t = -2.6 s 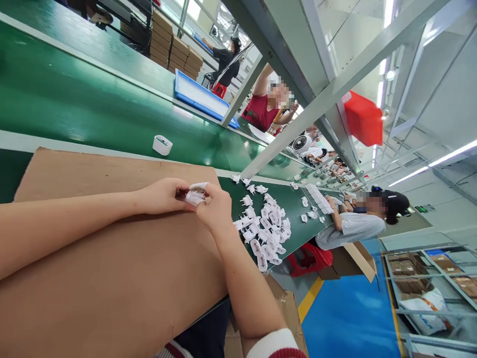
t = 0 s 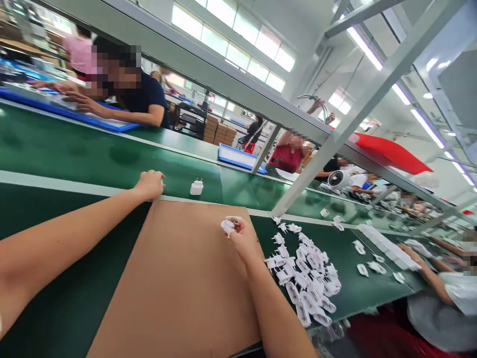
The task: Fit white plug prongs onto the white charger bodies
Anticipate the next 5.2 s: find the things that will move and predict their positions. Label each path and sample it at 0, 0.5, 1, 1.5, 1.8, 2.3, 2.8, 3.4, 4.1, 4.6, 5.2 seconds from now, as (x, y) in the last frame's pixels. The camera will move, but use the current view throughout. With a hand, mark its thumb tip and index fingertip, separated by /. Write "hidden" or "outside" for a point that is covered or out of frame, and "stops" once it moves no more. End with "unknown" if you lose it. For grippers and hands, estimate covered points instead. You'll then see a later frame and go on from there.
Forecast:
white charger body: hidden (215, 228) (223, 225) (209, 230) (213, 230) (216, 237) (226, 244) (227, 250) (225, 236) (216, 233) (218, 235)
white two-prong plug cap: (227, 227) (238, 227) (234, 216) (208, 216) (212, 214) (235, 230) (263, 239) (259, 243) (240, 235) (220, 232) (222, 235)
right hand: (223, 225)/(226, 218) (231, 223)/(230, 220) (229, 222)/(229, 219) (223, 231)/(223, 227) (226, 229)/(225, 224) (221, 224)/(221, 221) (233, 222)/(229, 221) (231, 224)/(228, 225) (230, 224)/(228, 218) (229, 232)/(219, 226) (229, 233)/(220, 229)

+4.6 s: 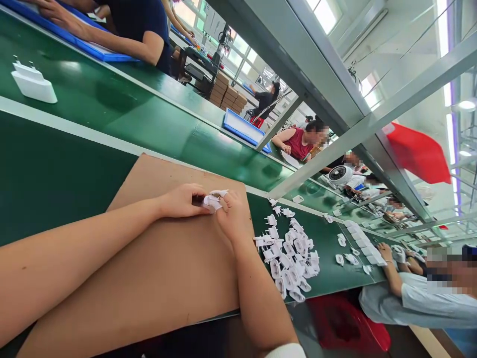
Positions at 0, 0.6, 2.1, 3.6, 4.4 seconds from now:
white charger body: (207, 202) (210, 206) (159, 148) hidden hidden
white two-prong plug cap: (213, 202) (216, 206) (161, 140) hidden hidden
left hand: (213, 211)/(207, 207) (211, 211)/(206, 206) (176, 148)/(168, 149) (204, 220)/(215, 213) (200, 223)/(215, 211)
right hand: (220, 204)/(211, 196) (221, 205)/(211, 199) (201, 209)/(202, 201) unknown

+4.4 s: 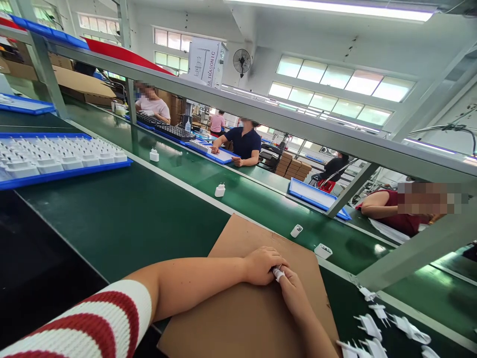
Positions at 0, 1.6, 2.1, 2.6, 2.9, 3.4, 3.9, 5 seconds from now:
white charger body: (297, 231) (297, 231) (297, 231) (297, 231) (297, 231) (248, 197) (253, 211) (241, 249)
white charger body: (323, 252) (323, 252) (323, 252) (323, 252) (323, 252) (323, 252) (267, 222) (241, 275)
left hand: (274, 277)/(289, 269) (297, 258)/(324, 237) unknown
right hand: (274, 269)/(268, 274) (276, 266)/(271, 264) unknown

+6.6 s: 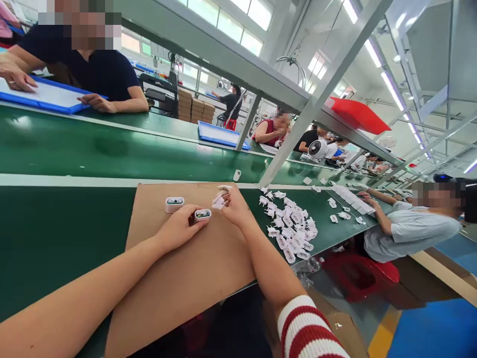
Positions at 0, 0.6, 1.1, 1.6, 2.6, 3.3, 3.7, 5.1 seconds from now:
white charger body: (203, 215) (205, 208) (192, 215) (191, 217) hidden (152, 260) (164, 257) (226, 214)
white two-prong plug cap: (218, 202) (217, 201) (195, 212) (195, 213) (224, 217) (183, 239) (193, 237) (234, 208)
right hand: (216, 206)/(217, 189) (216, 206)/(215, 196) (211, 216)/(204, 212) (215, 213)/(208, 217) (209, 211)/(200, 208) (209, 228)/(208, 216) (209, 227)/(208, 216) (210, 214)/(210, 206)

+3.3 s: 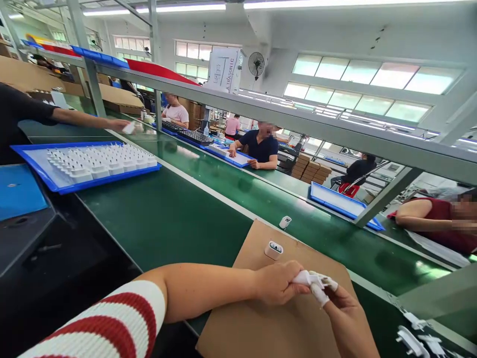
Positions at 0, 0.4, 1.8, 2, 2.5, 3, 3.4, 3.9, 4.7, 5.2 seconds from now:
white charger body: (301, 279) (322, 285) (384, 287) (341, 293) (278, 307) (291, 295) (281, 294) (256, 197) (253, 184) (253, 184)
white two-prong plug cap: (313, 281) (334, 287) (397, 291) (353, 297) (287, 309) (295, 295) (288, 295) (258, 193) (254, 180) (254, 180)
white charger body: (285, 222) (285, 222) (285, 222) (285, 222) (285, 222) (285, 222) (285, 222) (285, 222) (229, 176) (242, 170)
left hand: (309, 293)/(303, 281) (314, 295)/(303, 284) (320, 275)/(322, 264) (306, 285)/(307, 274) (270, 313)/(273, 291) (281, 296)/(278, 288) (278, 301)/(282, 284) (257, 207)/(256, 201) (225, 186)/(222, 180) (234, 185)/(233, 178)
right hand: (311, 289)/(311, 275) (313, 288)/(313, 275) (321, 275)/(320, 266) (308, 281)/(310, 273) (275, 296)/(271, 285) (286, 293)/(279, 285) (277, 290)/(280, 272) (379, 304)/(392, 315) (328, 280)/(326, 280) (330, 282)/(327, 284)

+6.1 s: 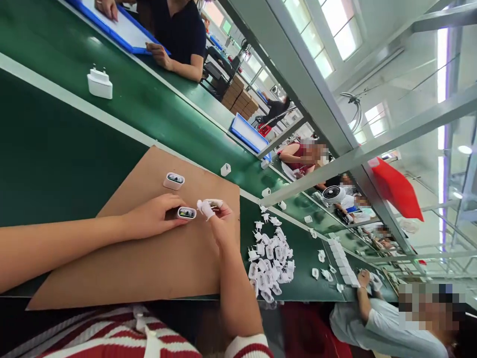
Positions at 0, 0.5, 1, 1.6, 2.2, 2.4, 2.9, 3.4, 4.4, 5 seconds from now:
white charger body: (186, 213) (180, 211) (180, 212) (174, 214) (174, 213) (176, 213) (156, 234) (134, 121) (83, 76) (83, 76)
white two-prong plug cap: (204, 207) (194, 210) (189, 211) (182, 212) (183, 211) (183, 211) (167, 225) (133, 112) (81, 63) (81, 63)
white charger body: (226, 169) (226, 169) (226, 169) (226, 169) (226, 169) (226, 169) (226, 169) (202, 147) (158, 107) (183, 209)
white two-prong plug cap: hidden hidden hidden hidden hidden hidden hidden hidden (240, 197) (208, 213)
left hand: (187, 221)/(187, 214) (186, 221)/(188, 216) (187, 222)/(186, 218) (185, 222)/(179, 222) (185, 222)/(181, 222) (185, 220)/(182, 221) (168, 240)/(178, 224) (144, 132)/(139, 118) (164, 125)/(151, 103) (188, 225)/(185, 206)
right hand: (204, 205)/(206, 203) (195, 209)/(199, 200) (199, 214)/(195, 209) (202, 218)/(190, 220) (200, 218)/(190, 220) (199, 217)/(191, 219) (179, 225)/(177, 216) (234, 211)/(247, 210) (239, 200)/(246, 191) (211, 218)/(206, 210)

